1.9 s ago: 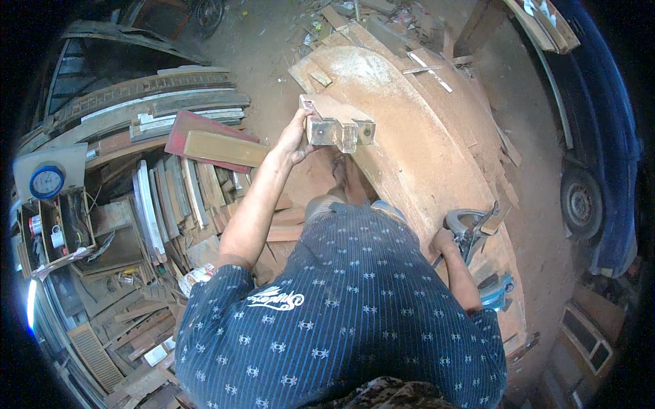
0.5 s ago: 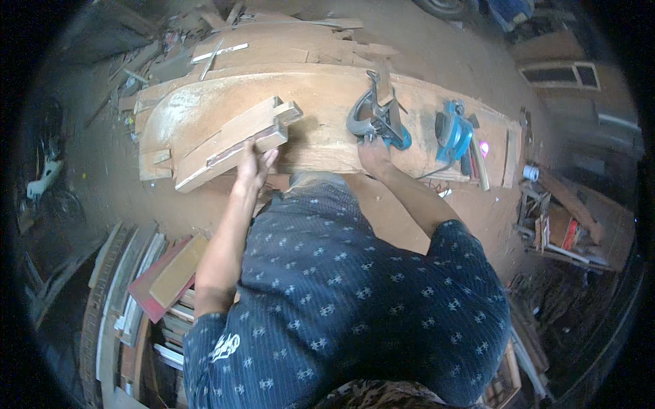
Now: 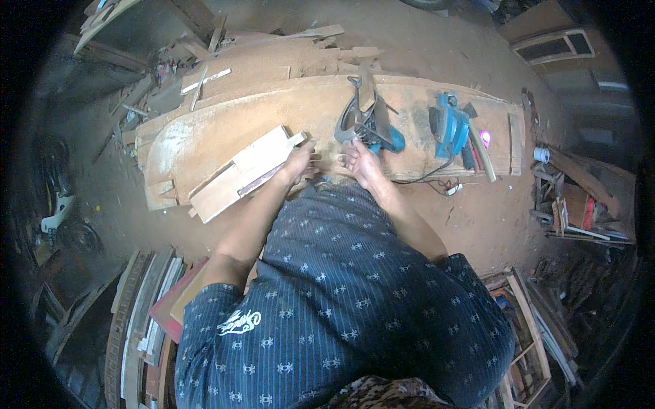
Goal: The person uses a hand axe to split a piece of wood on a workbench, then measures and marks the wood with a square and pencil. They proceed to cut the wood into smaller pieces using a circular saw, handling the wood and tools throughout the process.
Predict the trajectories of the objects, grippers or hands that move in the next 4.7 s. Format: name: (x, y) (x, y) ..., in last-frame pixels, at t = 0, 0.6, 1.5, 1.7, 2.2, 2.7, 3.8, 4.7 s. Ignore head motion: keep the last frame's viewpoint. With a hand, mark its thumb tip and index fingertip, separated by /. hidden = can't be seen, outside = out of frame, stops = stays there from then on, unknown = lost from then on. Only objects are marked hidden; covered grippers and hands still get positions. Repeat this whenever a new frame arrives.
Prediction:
wooden block with tenon ends: (244, 174) (245, 173) (245, 173) (245, 173) (245, 173) (260, 172) (253, 159) (240, 161)
blue circular saw: (368, 125) (371, 125) (369, 127) (369, 125) (362, 127) (361, 126) (361, 126) (396, 102)
left hand: (313, 139)/(315, 150) (360, 121)/(356, 139) (366, 127)/(355, 144) (363, 126)/(354, 142) (362, 127)/(350, 139) (261, 194)/(250, 157) (234, 167)/(235, 146) (303, 167)/(293, 161)
right hand: (357, 139)/(344, 146) (352, 139)/(347, 149) (364, 144)/(354, 153) (358, 143)/(362, 155) (368, 143)/(362, 140) (327, 168)/(334, 156) (301, 153)/(295, 131) (396, 107)/(400, 98)

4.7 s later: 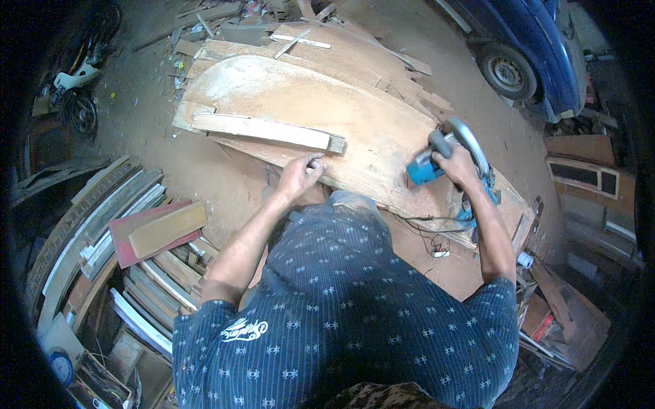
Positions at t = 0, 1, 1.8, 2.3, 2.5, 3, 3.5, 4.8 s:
blue circular saw: (448, 158) (370, 171) (344, 161) (317, 153) (303, 149) (255, 139) (218, 135) (173, 127)
left hand: (327, 167)/(319, 156) (336, 153)/(332, 167) (310, 149)/(310, 161) (289, 145)/(290, 158) (280, 143)/(281, 156) (248, 137)/(251, 150) (221, 134)/(225, 145) (179, 132)/(183, 144)
right hand: (437, 160)/(444, 153) (384, 190)/(381, 177) (358, 177)/(358, 167) (334, 172)/(334, 161) (323, 170)/(323, 158) (279, 161)/(281, 150) (242, 155)/(245, 144) (202, 154)/(199, 141)

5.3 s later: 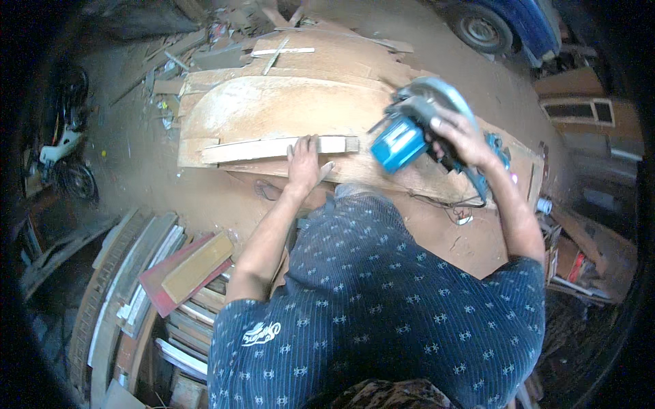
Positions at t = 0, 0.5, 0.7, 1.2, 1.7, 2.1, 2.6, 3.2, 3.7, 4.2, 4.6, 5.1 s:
wooden block with tenon ends: (279, 148) (298, 152) (308, 159) (277, 133) (289, 138) (282, 135) stops
blue circular saw: (422, 127) (450, 147) (449, 149) (452, 145) (452, 145) (452, 145) (452, 146) (471, 142) (417, 144) (389, 144) (370, 144) (349, 144)
left hand: (327, 156)/(314, 137) (307, 167)/(310, 139) (295, 180)/(289, 141) (232, 157)/(215, 141) (279, 260)/(276, 265) (258, 244)/(258, 246) (261, 197)/(267, 204) (351, 142)/(348, 149) (350, 142)/(342, 153) (343, 152)/(338, 158) (332, 152)/(330, 157) (314, 148)/(312, 154)
right hand: (429, 125)/(420, 114) (423, 154)/(424, 153) (413, 162)/(414, 159) (336, 158)/(337, 124) (310, 152)/(311, 134) (309, 142)/(311, 123) (427, 163)/(428, 159) (455, 151)/(451, 140) (405, 170)/(400, 154) (400, 170)/(395, 159) (387, 171)/(382, 157) (368, 165)/(363, 154)

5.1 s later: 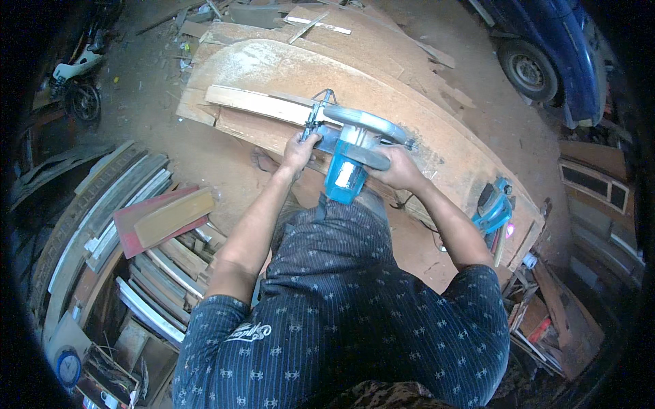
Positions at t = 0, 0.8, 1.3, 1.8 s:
blue circular saw: (355, 147) (320, 133) (310, 126) (248, 111)
left hand: (319, 135)/(316, 140) (287, 123)/(288, 129) (268, 117)/(270, 122) (242, 111)/(244, 113)
right hand: (369, 171)/(368, 158) (332, 155)/(335, 143) (310, 151)/(315, 141) (275, 138)/(276, 129)

